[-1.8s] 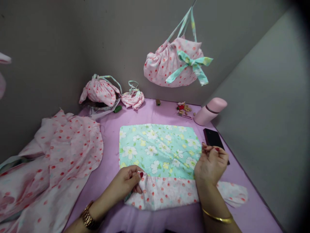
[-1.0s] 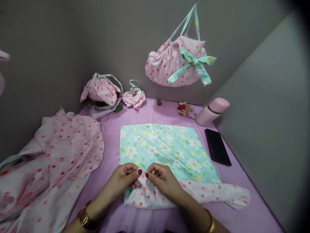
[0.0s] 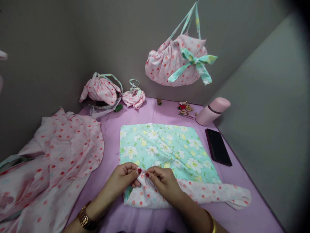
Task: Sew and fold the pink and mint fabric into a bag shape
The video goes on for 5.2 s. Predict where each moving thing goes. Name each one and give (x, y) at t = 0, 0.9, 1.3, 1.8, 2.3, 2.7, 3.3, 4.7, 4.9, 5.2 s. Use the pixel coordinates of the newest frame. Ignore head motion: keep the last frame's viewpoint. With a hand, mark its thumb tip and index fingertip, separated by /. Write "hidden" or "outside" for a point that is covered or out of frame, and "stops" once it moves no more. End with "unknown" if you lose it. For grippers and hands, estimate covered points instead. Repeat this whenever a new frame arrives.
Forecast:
needle with green thread: (161, 163) (162, 163) (161, 163) (161, 163) (161, 163) (161, 165) (171, 160) (163, 161) stops
right hand: (149, 174)/(145, 176) (148, 175)/(144, 178) (147, 175)/(145, 178) (147, 176)/(145, 179) (148, 174)/(146, 173) (147, 176)/(145, 180) (204, 148)/(208, 150) (148, 176)/(141, 173) (146, 177)/(141, 174) (147, 176)/(143, 178)

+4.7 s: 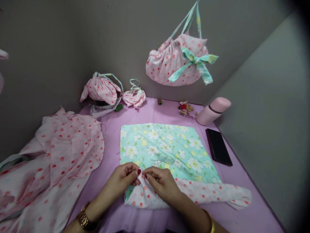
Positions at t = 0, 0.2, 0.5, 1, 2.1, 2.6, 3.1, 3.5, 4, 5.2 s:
needle with green thread: (164, 161) (163, 161) (163, 161) (163, 161) (164, 161) (165, 161) (171, 163) (179, 162) (164, 163) (163, 164)
left hand: (144, 170)/(142, 175) (142, 172)/(142, 177) (141, 171)/(141, 177) (143, 171)/(143, 176) (148, 172)/(145, 178) (146, 177)/(145, 182) (148, 175)/(146, 178) (147, 175)/(143, 180) (146, 171)/(144, 175) (146, 169)/(143, 174)
right hand: (148, 176)/(141, 173) (147, 177)/(141, 174) (148, 176)/(143, 178) (148, 175)/(144, 178) (147, 175)/(144, 170) (147, 181)/(140, 180) (192, 145)/(195, 148) (222, 150)/(226, 155) (146, 181)/(148, 185) (144, 176)/(142, 180)

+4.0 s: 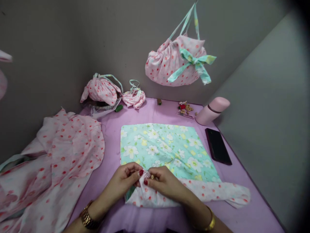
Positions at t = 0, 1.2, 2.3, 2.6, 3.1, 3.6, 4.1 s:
right hand: (146, 180)/(149, 184) (144, 175)/(143, 179) (150, 171)/(147, 176) (149, 176)/(149, 182) (149, 174)/(147, 179) (150, 173)/(146, 170) (148, 168)/(149, 173)

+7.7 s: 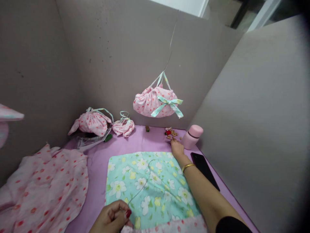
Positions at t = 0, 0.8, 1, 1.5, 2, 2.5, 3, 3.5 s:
pink dotted and mint floral fabric square: (151, 195) (154, 199) (154, 199) (154, 199) (154, 199) (150, 196) (151, 199) (152, 202)
small metal thread snips: (170, 141) (134, 219) (132, 222) (131, 226) (132, 227) (169, 157) (177, 147) (177, 147)
right hand: (169, 139)/(170, 137) (140, 213)/outside (138, 216)/outside (134, 221)/outside (133, 222)/outside (170, 159)/(166, 160) (157, 160)/(154, 164) (152, 160)/(154, 166)

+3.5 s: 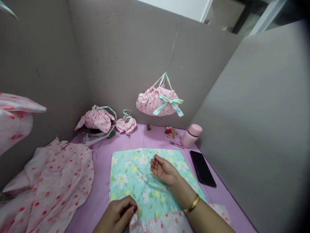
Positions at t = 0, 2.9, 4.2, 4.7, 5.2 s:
pink dotted and mint floral fabric square: (153, 192) (141, 177) (141, 173) (144, 173) (143, 176)
needle with green thread: (148, 179) hidden (225, 201) stops
right hand: (153, 155)/(155, 160) (178, 133)/(178, 132) (149, 146)/(152, 138) (161, 147)/(164, 141) (171, 150)/(173, 145)

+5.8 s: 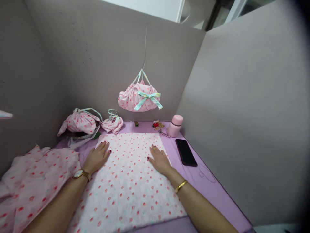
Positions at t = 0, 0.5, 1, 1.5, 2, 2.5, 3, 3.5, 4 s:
pink dotted and mint floral fabric square: (129, 173) (129, 172) (132, 173) (131, 173) (132, 174) (136, 174) (135, 172) (131, 171) (131, 170)
left hand: (108, 151)/(110, 144) (133, 213)/(137, 189) (86, 229)/(88, 200) (94, 225)/(111, 211) outside/(72, 231) (110, 186)/(120, 188) (113, 213)/(122, 190) outside/(127, 208) (109, 176)/(109, 178)
right hand: (150, 157)/(150, 147) (141, 210)/(137, 186) (177, 204)/(173, 186) (166, 211)/(157, 206) (190, 215)/(181, 211) (187, 205)/(181, 200) (173, 183)/(170, 183) (155, 173)/(151, 168) (128, 232)/(129, 216)

